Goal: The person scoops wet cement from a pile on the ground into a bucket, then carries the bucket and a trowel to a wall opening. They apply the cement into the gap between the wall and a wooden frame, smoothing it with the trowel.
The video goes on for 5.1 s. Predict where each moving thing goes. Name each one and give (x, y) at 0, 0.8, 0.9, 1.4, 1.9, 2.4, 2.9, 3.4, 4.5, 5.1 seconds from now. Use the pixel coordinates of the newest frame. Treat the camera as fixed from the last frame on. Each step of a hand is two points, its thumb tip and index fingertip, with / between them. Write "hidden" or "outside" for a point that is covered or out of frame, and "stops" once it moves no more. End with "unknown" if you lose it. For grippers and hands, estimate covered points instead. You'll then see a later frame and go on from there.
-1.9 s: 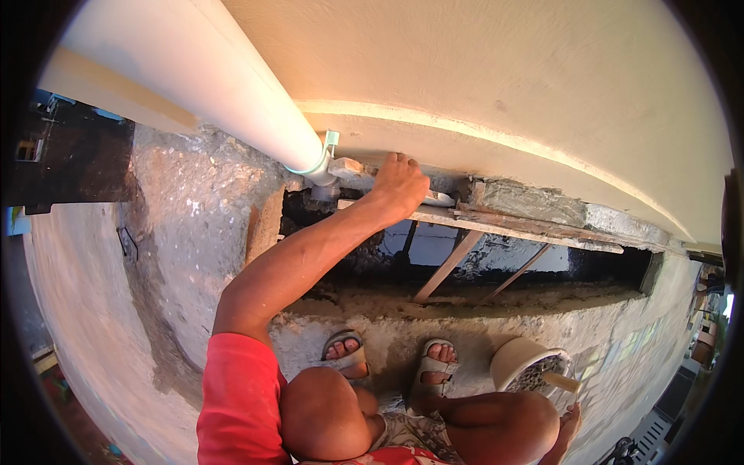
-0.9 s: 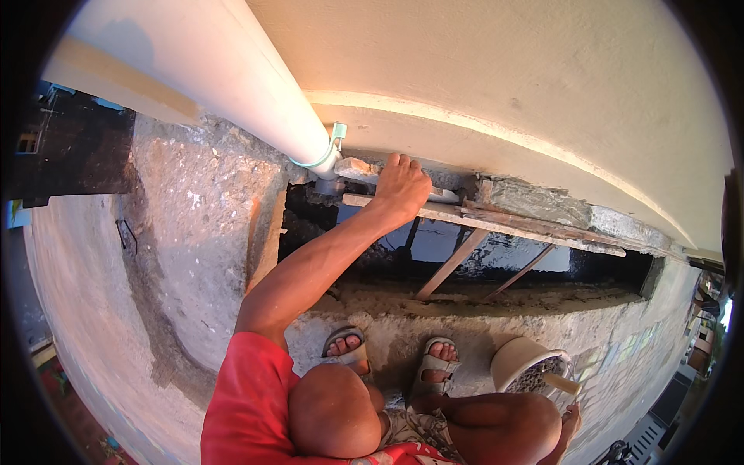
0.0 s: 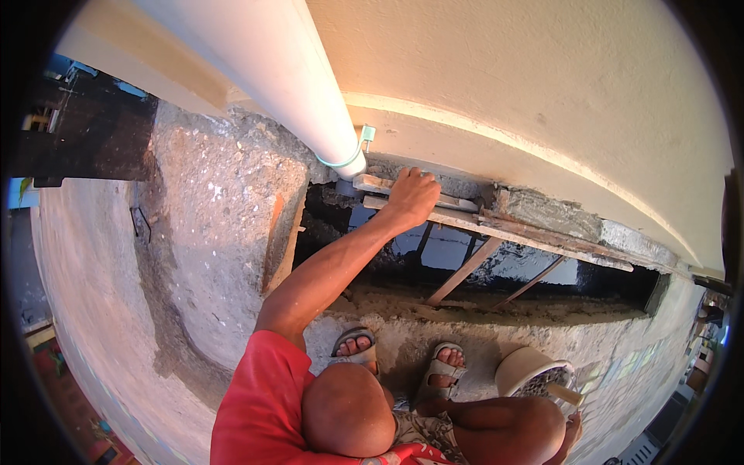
left hand: (422, 197)/(426, 197) (419, 198)/(425, 198) (419, 198)/(426, 198) (425, 198)/(431, 199) (429, 197)/(439, 195) (416, 201)/(419, 191) (411, 189)/(411, 189) (404, 183)/(407, 172) (424, 361)/(428, 345) (524, 374)/(533, 349)
right hand: (581, 412)/(572, 418) (582, 411)/(574, 417) (582, 411)/(573, 418) (581, 410)/(571, 417) (581, 414)/(572, 419) (581, 412)/(572, 418) (580, 413)/(571, 419) (579, 416)/(569, 421) (552, 420)/(559, 415) (531, 414)/(544, 407)

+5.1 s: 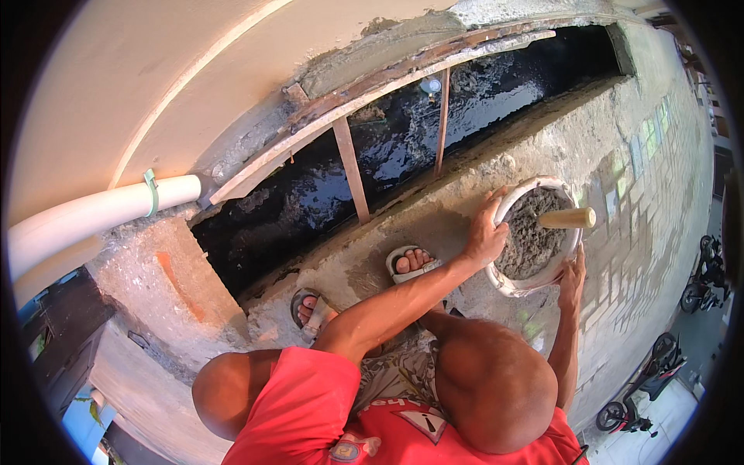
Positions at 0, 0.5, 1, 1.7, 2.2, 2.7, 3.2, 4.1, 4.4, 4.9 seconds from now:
white cement bucket: (534, 236) (507, 240) (507, 235) (513, 240) (504, 234) (503, 234) (514, 240) (503, 234) (512, 238) (511, 237)
wooden-handled trowel: (556, 219) (556, 219) (519, 223) (539, 253) (553, 250) (535, 227) (517, 254) (558, 240) (521, 264) (523, 269)
left hand: (507, 227)/(498, 193) (502, 209)/(503, 192) (490, 197)/(504, 187) (487, 201)/(498, 190) (481, 196)/(493, 188) (484, 198)/(496, 190) (492, 197)/(505, 189) (478, 193)/(489, 187) (487, 201)/(497, 194) (487, 197)/(497, 191)
right hand: (567, 261)/(579, 244) (591, 250)/(608, 226) (543, 241)/(545, 238) (538, 286)/(544, 266) (556, 296)/(562, 283) (549, 263)/(554, 256) (529, 265)/(535, 261) (570, 272)/(577, 269) (534, 284)/(542, 281) (525, 283)/(529, 279)

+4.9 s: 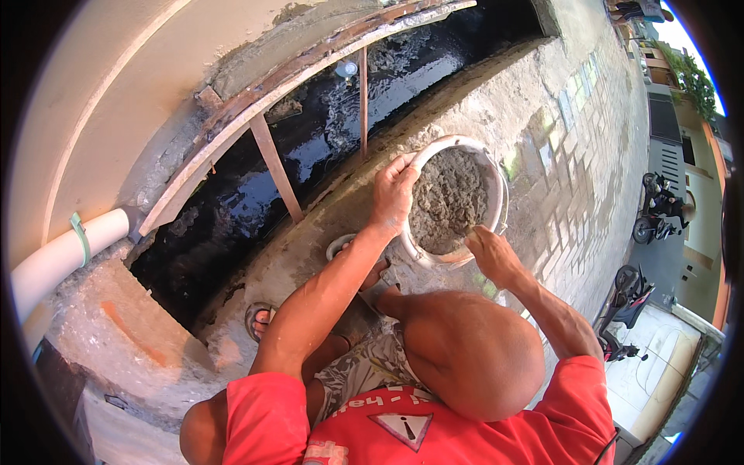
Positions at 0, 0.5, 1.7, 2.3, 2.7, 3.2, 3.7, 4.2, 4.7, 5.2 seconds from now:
wooden-handled trowel: (470, 230) (489, 205) (467, 229) (457, 235) (472, 240) (498, 234) (289, 166) (182, 125) (172, 138) (174, 140)
left hand: (418, 166)/(427, 158) (411, 166)/(421, 158) (414, 166)/(422, 159) (411, 167)/(419, 161) (400, 156)/(411, 154) (374, 177)/(365, 168) (227, 219)/(232, 211) (213, 204)/(217, 196) (212, 197)/(218, 189) (214, 198)/(219, 189)
right hand: (475, 243)/(477, 239) (512, 249)/(502, 223) (476, 240)/(472, 236) (463, 247)/(457, 253) (488, 258)/(476, 259) (516, 274)/(510, 253) (375, 192)/(341, 158) (185, 111)/(206, 105) (174, 121)/(197, 113) (168, 117)/(196, 115)

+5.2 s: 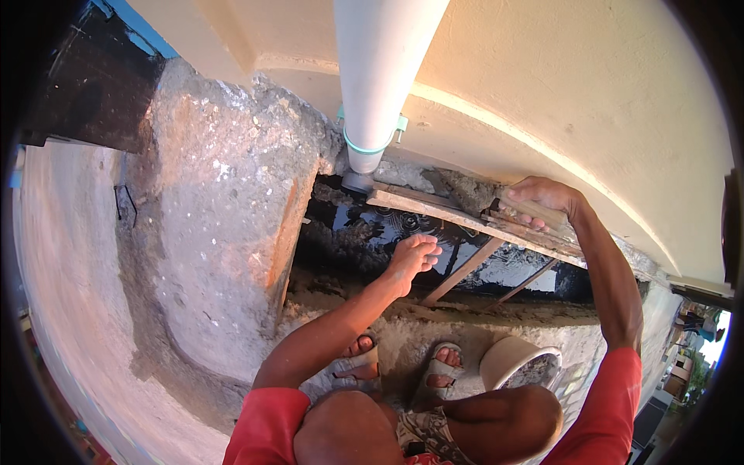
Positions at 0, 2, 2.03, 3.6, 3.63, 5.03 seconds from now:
white cement bucket: (521, 367) (520, 385) (519, 387) (517, 373) stops
wooden-handled trowel: (482, 200) (503, 406) (501, 407) (527, 310) (522, 299) (461, 191)
left hand: (432, 244)/(435, 242) (522, 369)/(531, 357) (521, 372)/(530, 359) (448, 254)/(459, 253) (439, 248)/(451, 247) (393, 202)/(406, 202)
right hand: (506, 194)/(507, 210) (501, 418)/(503, 413) (498, 417)/(499, 413) (541, 354)/(543, 336) (540, 342)/(542, 325) (501, 220)/(493, 202)

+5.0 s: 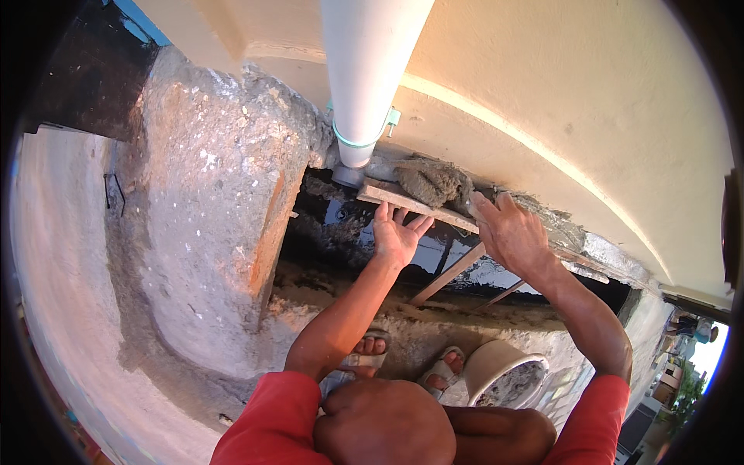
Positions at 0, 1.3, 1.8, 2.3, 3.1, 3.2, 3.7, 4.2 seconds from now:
wooden-handled trowel: (453, 191) (464, 193) (491, 197) (480, 200) (474, 193) (482, 196) (478, 201) (468, 205)
right hand: (493, 221)/(486, 202) (504, 213)/(500, 200) (520, 213)/(516, 205) (507, 217)/(499, 203) (501, 210)/(497, 196) (507, 210)/(501, 194) (501, 218)/(497, 209) (507, 239)/(504, 216)

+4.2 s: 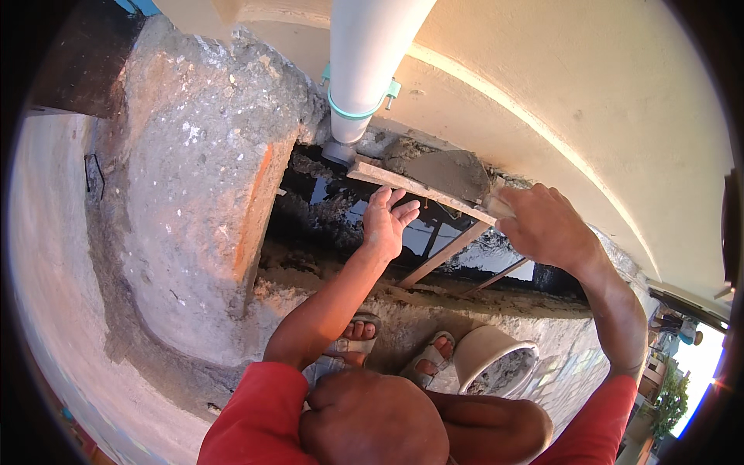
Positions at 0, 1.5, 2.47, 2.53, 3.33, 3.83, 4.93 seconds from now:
white cement bucket: (496, 363) (496, 363) (504, 381) (503, 382) (520, 377) (523, 377) (503, 366)
wooden-handled trowel: (471, 186) (585, 299) (494, 402) (484, 404) (476, 395) (482, 399) (459, 185)
left hand: (389, 188)/(394, 189) (484, 302)/(486, 274) (501, 361)/(517, 349) (500, 362)/(516, 350) (517, 352)/(523, 348) (521, 333)/(521, 345) (389, 204)/(383, 187)
right hand: (510, 224)/(507, 200) (594, 360)/(600, 333) (478, 425)/(487, 417) (471, 423)/(479, 416) (473, 411)/(463, 417) (478, 423)/(470, 427) (495, 208)/(494, 205)

